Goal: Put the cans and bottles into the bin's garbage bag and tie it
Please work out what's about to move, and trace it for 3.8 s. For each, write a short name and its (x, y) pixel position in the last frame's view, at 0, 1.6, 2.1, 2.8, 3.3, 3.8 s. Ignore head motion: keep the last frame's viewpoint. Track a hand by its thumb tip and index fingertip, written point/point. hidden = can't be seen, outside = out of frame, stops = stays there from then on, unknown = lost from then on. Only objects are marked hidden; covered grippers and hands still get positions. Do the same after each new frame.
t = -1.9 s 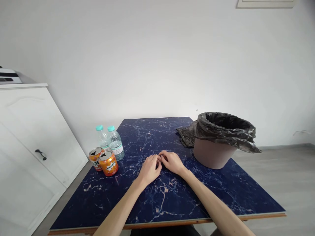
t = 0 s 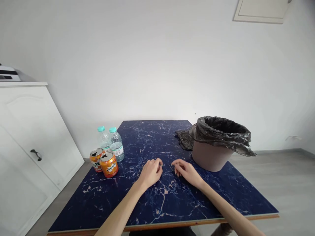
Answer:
taupe plastic bin: (212, 155) (183, 163) (174, 163) (176, 166) stops
black garbage bag: (221, 134) (190, 141) (181, 140) stops
left hand: (160, 166)/(162, 167) (160, 168)/(163, 167) (154, 159)/(155, 159) (155, 157)/(155, 156) (154, 153)/(151, 148) (158, 154)/(163, 148)
right hand: (175, 164)/(172, 166) (201, 164)/(194, 162) (192, 169)/(185, 167) (190, 175)/(185, 171) (190, 178)/(185, 171) (190, 178)/(184, 171)

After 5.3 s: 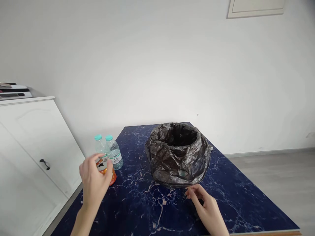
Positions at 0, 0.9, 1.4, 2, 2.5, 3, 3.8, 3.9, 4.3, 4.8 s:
clear bottle with teal cap: (114, 153) (121, 127) (173, 122) (173, 135) (176, 138) stops
clear bottle with teal cap: (100, 146) (100, 146) (100, 146) (100, 146) (100, 146) (105, 153) (125, 117) (136, 107) (170, 120) (168, 128)
left hand: (111, 159)/(106, 155) (122, 121)/(109, 113) (177, 103)/(172, 93) (176, 120)/(173, 114) (156, 116)/(156, 115) (112, 137)/(108, 135) (121, 111)/(121, 103) (128, 101)/(126, 91) (168, 96)/(170, 81) (171, 109)/(175, 97)

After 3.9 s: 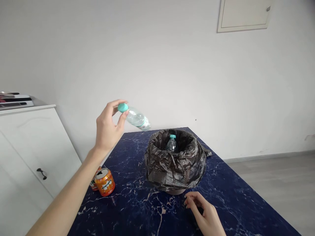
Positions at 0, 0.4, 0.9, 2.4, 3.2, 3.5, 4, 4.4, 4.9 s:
clear bottle with teal cap: (134, 117) (167, 127) (167, 135) (166, 141) stops
orange soda can: (105, 183) (105, 183) (105, 183) (105, 183) (112, 179) (122, 173) (145, 110) (179, 123) (182, 138)
left hand: (127, 112)/(125, 103) (163, 106)/(165, 93) (168, 117)/(171, 106) (121, 168)/(120, 156) (110, 184)/(113, 171) (121, 174)/(125, 163) (141, 114)/(131, 102) (177, 125)/(169, 107) (186, 139)/(178, 119)

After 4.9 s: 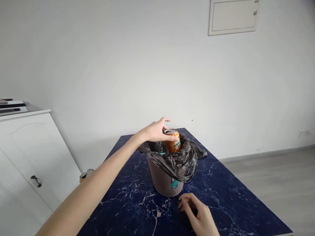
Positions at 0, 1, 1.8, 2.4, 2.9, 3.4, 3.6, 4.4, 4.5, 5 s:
black garbage bag: (176, 159) (176, 159) (176, 159) (176, 159) (176, 159) (176, 159) (176, 159) (171, 156) (171, 155) (175, 136)
orange soda can: (86, 177) (86, 177) (116, 133) (159, 134) (160, 141) (167, 143) (171, 144) stops
left hand: (177, 142)/(171, 122) (109, 172)/(108, 164) (120, 137)/(110, 126) (162, 139)/(159, 122) (165, 148)/(165, 132) (168, 137)/(166, 127) (155, 126)/(155, 128) (146, 137)/(146, 135) (144, 133)/(145, 131) (132, 123)/(132, 117)
right hand: (182, 199)/(179, 203) (182, 200)/(179, 203) (182, 199)/(180, 203) (181, 199)/(179, 202) (182, 199)/(179, 202) (181, 199)/(179, 203) (181, 200)/(179, 203) (190, 144)/(193, 140) (192, 141)/(196, 137) (225, 118)/(229, 114)

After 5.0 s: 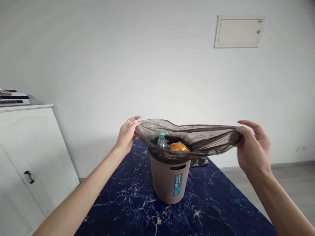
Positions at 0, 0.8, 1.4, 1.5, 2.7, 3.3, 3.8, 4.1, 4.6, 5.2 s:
black garbage bag: (185, 140) (184, 145) (183, 147) (183, 148) (189, 146) (182, 145) (175, 149) (175, 147) (167, 150) (166, 147)
left hand: (141, 124)/(141, 119) (138, 129)/(136, 126) (159, 138)/(157, 138) (157, 137)/(156, 138) (208, 165)/(198, 124) (190, 134)/(193, 140) (182, 129)/(195, 130) (170, 146)/(166, 122) (145, 146)/(149, 145) (163, 127)/(160, 118)
right hand: (235, 127)/(238, 123) (238, 141)/(239, 135) (207, 142)/(208, 145) (211, 142)/(212, 145) (211, 141)/(208, 144) (193, 142)/(195, 108) (169, 134)/(166, 132) (173, 123)/(171, 134) (161, 125)/(165, 135) (158, 144)/(159, 137)

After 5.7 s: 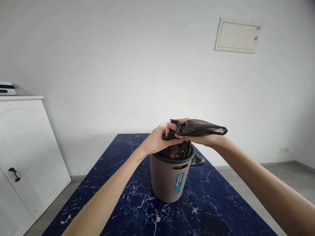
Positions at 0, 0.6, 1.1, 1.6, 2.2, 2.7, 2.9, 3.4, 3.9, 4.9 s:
black garbage bag: (176, 146) (175, 141) (174, 140) (180, 148) (177, 155) (174, 153) (179, 153) (180, 151) (180, 153) (176, 151)
left hand: (183, 141)/(180, 135) (164, 120)/(171, 126) (146, 119)/(148, 123) (182, 134)/(175, 140) (180, 123)/(174, 136) (183, 133)/(177, 123) (174, 145)/(159, 128) (187, 144)/(168, 142) (174, 141)/(173, 142) (172, 129)/(177, 138)
right hand: (168, 131)/(171, 135) (182, 112)/(181, 117) (201, 112)/(204, 117) (189, 117)/(194, 125) (163, 154)/(159, 141) unknown

